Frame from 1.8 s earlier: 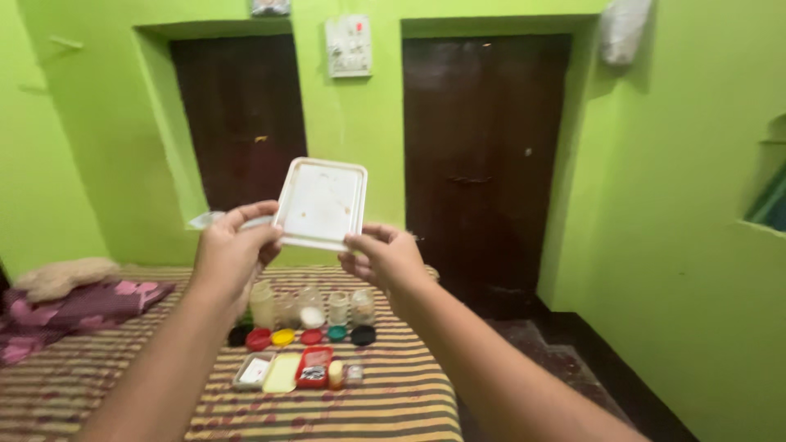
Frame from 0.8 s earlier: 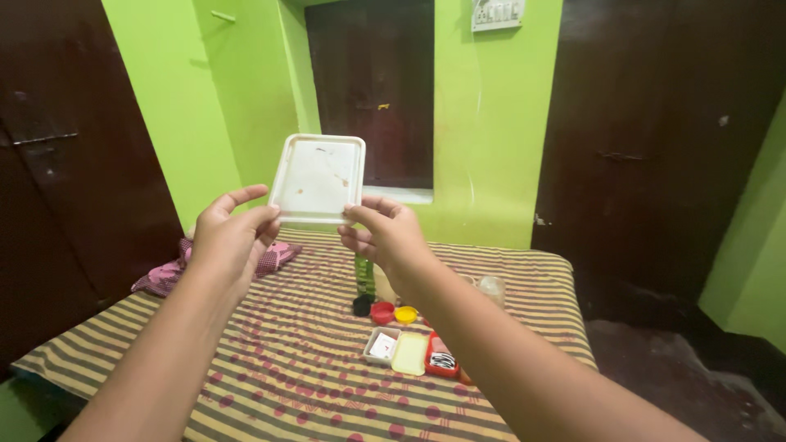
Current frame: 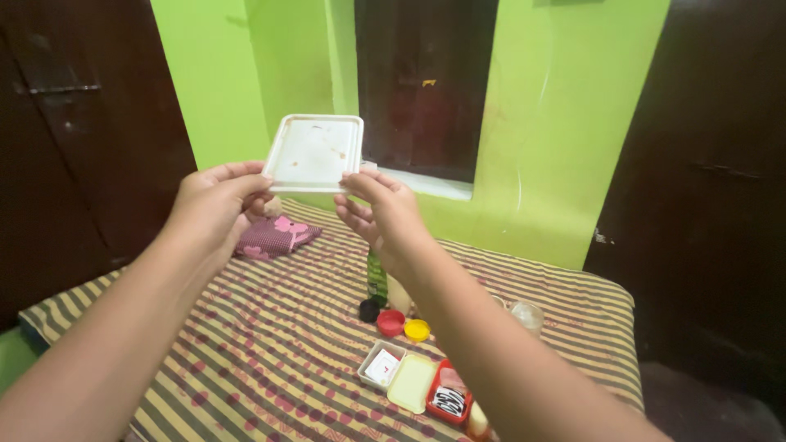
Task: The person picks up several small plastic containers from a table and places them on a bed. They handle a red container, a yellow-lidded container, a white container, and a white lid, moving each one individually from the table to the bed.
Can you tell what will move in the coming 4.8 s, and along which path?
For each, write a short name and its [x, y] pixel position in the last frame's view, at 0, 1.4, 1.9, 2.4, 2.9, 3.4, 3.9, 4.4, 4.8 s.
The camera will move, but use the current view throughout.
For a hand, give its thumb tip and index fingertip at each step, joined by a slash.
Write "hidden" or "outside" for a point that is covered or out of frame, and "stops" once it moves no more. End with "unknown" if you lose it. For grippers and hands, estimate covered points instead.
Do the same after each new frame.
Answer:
white rectangular plastic lid: [314, 153] [204, 140] [249, 112] [327, 112] [412, 122] [411, 134] [422, 134] [445, 156] [445, 173]
left hand: [266, 179]/[268, 171] [168, 155]/[177, 152] [213, 122]/[218, 120] [298, 120]/[302, 118] [392, 131]/[397, 130] [396, 123]/[401, 127] [415, 144]/[424, 141] [429, 158]/[438, 148] [434, 172]/[441, 171]
right hand: [347, 179]/[347, 176] [220, 156]/[224, 156] [267, 130]/[270, 130] [340, 124]/[342, 124] [415, 131]/[420, 134] [417, 149]/[422, 152] [413, 156]/[410, 156] [456, 167]/[452, 173] [458, 181]/[460, 182]

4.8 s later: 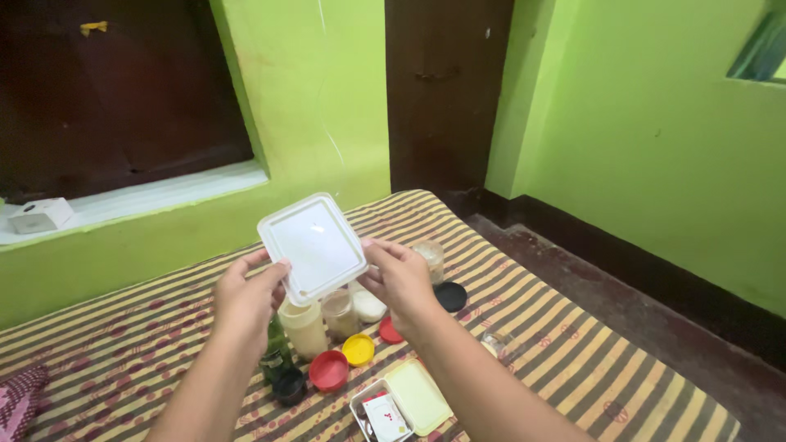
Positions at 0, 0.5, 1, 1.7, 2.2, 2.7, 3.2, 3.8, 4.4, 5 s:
white rectangular plastic lid: [312, 247] [301, 286] [245, 313] [182, 353] [269, 411] outside outside outside outside [338, 441]
left hand: [285, 261]/[277, 249] [269, 308]/[270, 294] [207, 337]/[210, 318] [140, 362]/[152, 353] [232, 421]/[241, 409] outside outside outside outside/[309, 434] outside/[302, 426]
right hand: [369, 244]/[359, 243] [353, 281]/[347, 280] [300, 319]/[306, 307] [236, 357]/[244, 341] [320, 415]/[327, 402] outside outside outside outside outside

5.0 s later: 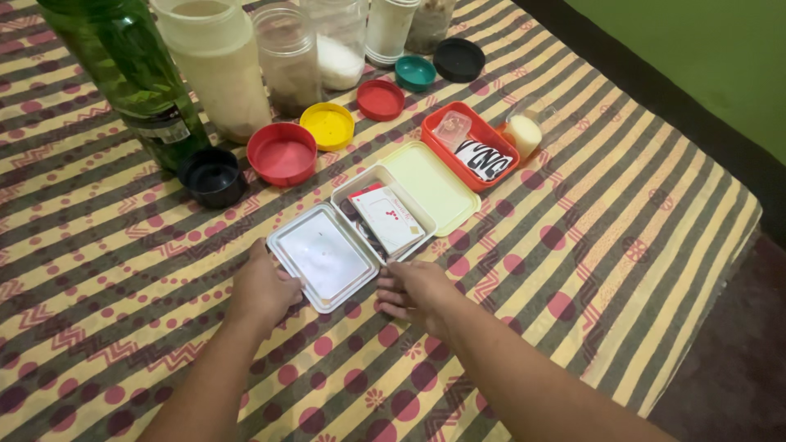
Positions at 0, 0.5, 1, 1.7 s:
left hand: [296, 286]/[258, 241] [285, 282]/[254, 240] [177, 203]/[138, 129] unknown
right hand: [391, 264]/[387, 276] [386, 275]/[380, 278] [437, 247]/[405, 238] unknown

